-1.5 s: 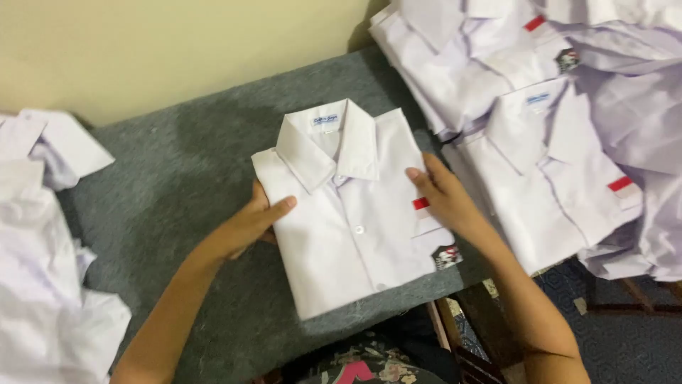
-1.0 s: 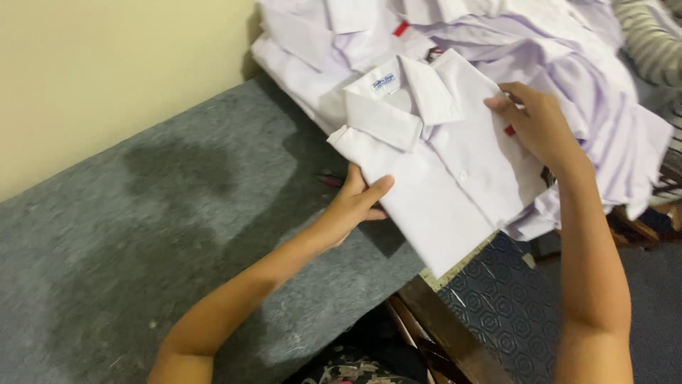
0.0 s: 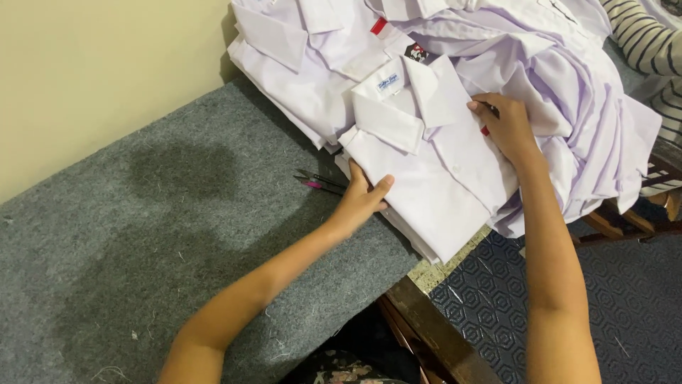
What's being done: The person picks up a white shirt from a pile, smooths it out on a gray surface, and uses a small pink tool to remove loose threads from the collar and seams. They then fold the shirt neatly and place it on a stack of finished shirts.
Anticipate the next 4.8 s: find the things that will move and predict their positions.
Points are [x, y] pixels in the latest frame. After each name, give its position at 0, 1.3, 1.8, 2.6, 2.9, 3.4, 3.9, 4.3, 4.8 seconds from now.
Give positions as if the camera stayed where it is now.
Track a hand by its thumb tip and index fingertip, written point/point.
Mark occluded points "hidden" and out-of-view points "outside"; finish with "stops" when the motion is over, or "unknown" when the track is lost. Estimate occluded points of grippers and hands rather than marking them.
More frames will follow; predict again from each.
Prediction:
folded white shirt with red flag patch: [439, 158] [419, 172] stops
unbuttoned white shirt: outside outside outside outside outside outside outside outside [182, 292]
left hand: [398, 172]/[353, 151] [405, 130]/[385, 95] [428, 110]/[426, 79] [289, 243]/[280, 201] [111, 383]/[102, 355] outside outside outside outside/[23, 378]
right hand: [470, 102]/[470, 99] [414, 89]/[404, 65] [441, 170]/[463, 128] [316, 261]/[300, 202] [185, 331]/[164, 317] outside outside [37, 254]/[34, 216] [257, 159]/[253, 140]

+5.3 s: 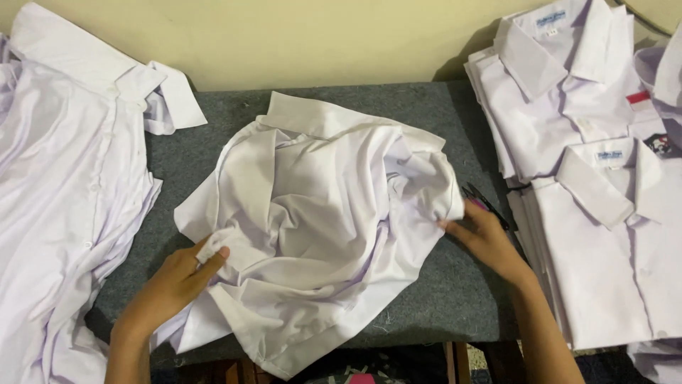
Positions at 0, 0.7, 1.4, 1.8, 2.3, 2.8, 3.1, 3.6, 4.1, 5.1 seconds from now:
unbuttoned white shirt: [325, 229] [359, 268] [356, 208] [344, 235] [337, 237] [347, 233] [346, 233] [363, 237] [356, 239] [351, 225]
left hand: [227, 254]/[229, 270] [214, 250]/[228, 250] [236, 45]/[217, 37] [346, 126]/[345, 109] [408, 168]/[416, 149] [383, 128]/[389, 102] [378, 127]/[386, 100] [381, 129]/[391, 106] [342, 113]/[348, 111] [246, 85]/[246, 100]
right hand: [441, 228]/[436, 204] [505, 203]/[512, 202] [488, 152]/[537, 134] [464, 199]/[477, 203] [445, 258]/[467, 211] [465, 242]/[463, 252] [445, 299]/[439, 278] [511, 314]/[509, 285] [487, 269]/[483, 236] [412, 124]/[413, 123]

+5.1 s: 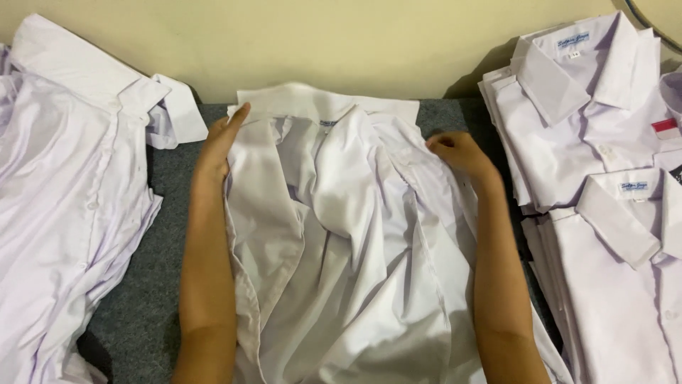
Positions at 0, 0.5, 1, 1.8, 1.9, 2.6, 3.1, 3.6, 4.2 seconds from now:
unbuttoned white shirt: [357, 251] [361, 244] [366, 246] [364, 238] [363, 237] [358, 240] stops
left hand: [252, 104]/[251, 117] [233, 104]/[240, 93] [253, 108]/[266, 92] [210, 82]/[225, 68] [210, 83]/[223, 73] [215, 76]/[228, 71] [222, 84]/[236, 81] [224, 88]/[236, 88] [225, 88]/[238, 86]
right hand: [422, 145]/[423, 144] [466, 139]/[462, 128] [404, 146]/[399, 110] [415, 177]/[415, 155] [431, 149]/[420, 140] [417, 167]/[430, 145] [442, 111]/[437, 116] [471, 87]/[478, 99] [417, 138]/[419, 108]

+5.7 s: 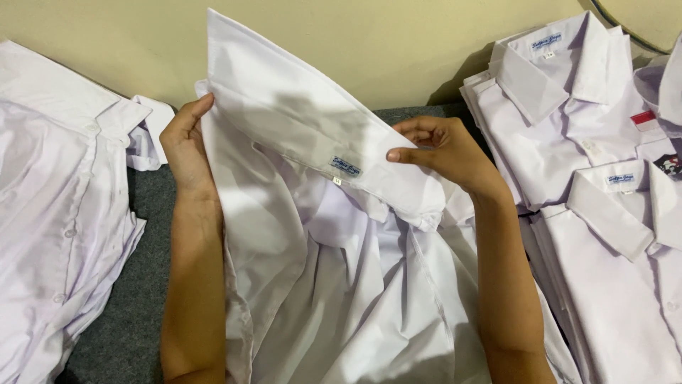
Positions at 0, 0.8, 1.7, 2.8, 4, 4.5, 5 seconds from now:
unbuttoned white shirt: [346, 251] [346, 251] [347, 250] [346, 249] [348, 262] [350, 268] [351, 269]
left hand: [205, 103]/[217, 102] [206, 100]/[204, 113] [205, 100]/[220, 97] [147, 98]/[150, 83] [358, 168]/[335, 124] [352, 187]/[355, 168] [353, 184]/[357, 172]
right hand: [387, 164]/[387, 132] [447, 112]/[431, 82] [392, 154]/[392, 146] [410, 158]/[448, 153] [410, 121]/[409, 115] [420, 146]/[417, 124] [375, 195]/[369, 177]

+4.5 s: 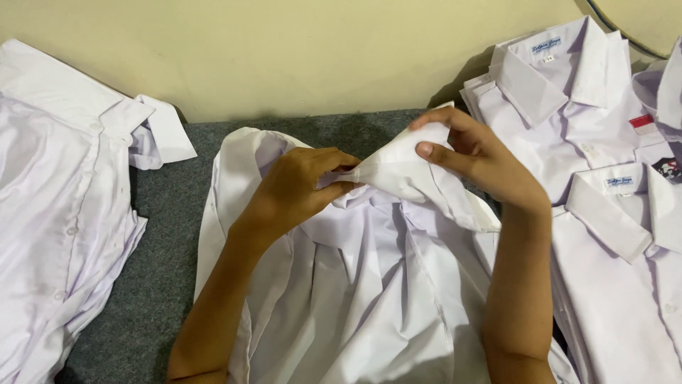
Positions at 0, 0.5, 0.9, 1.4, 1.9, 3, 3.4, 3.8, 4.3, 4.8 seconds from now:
unbuttoned white shirt: [352, 267] [353, 267] [351, 270] [353, 272] [350, 272] [349, 273] [356, 266] [357, 266] [357, 263] [362, 256]
left hand: [354, 187]/[357, 168] [355, 184]/[359, 172] [359, 195]/[364, 185] [356, 204]/[356, 198] [356, 194]/[348, 190] [353, 184]/[345, 179] [317, 149]/[309, 150] [312, 142]/[303, 154] [312, 138]/[294, 153] [316, 133]/[307, 127]
right hand: [422, 147]/[418, 125] [377, 194]/[371, 176] [383, 168]/[388, 163] [462, 118]/[458, 114] [381, 217]/[381, 189] [414, 136]/[429, 144] [431, 135]/[440, 168] [427, 183]/[422, 170] [446, 138]/[448, 154] [466, 110]/[466, 110]

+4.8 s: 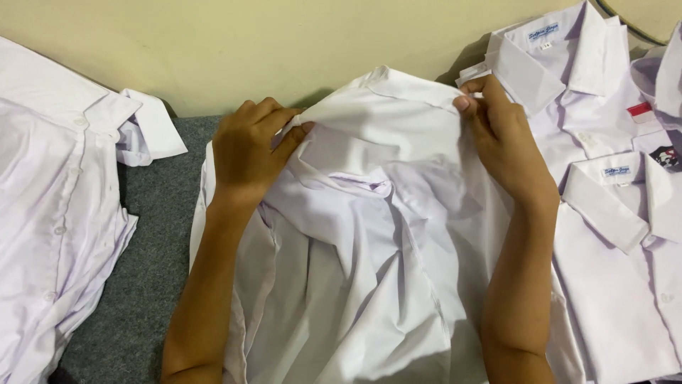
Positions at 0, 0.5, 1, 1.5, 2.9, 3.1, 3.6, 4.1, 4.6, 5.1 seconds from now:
unbuttoned white shirt: [357, 251] [355, 251] [356, 252] [364, 271] [367, 267] [367, 268] [365, 267] [355, 269] [353, 265] [358, 271]
left hand: [308, 125]/[298, 119] [307, 127]/[301, 119] [327, 150]/[324, 121] [366, 202]/[373, 186] [378, 204]/[373, 205] [378, 205]/[371, 205] [377, 188]/[374, 190] [366, 182]/[365, 191] [385, 189]/[376, 203] [393, 181]/[388, 187]
right hand: [462, 99]/[461, 99] [423, 163]/[439, 124] [442, 137]/[449, 125] [421, 169]/[422, 158] [387, 200]/[386, 192] [388, 194]/[388, 188] [391, 190]/[388, 189] [435, 221]/[448, 220] [471, 207]/[465, 203] [464, 241]/[493, 226]

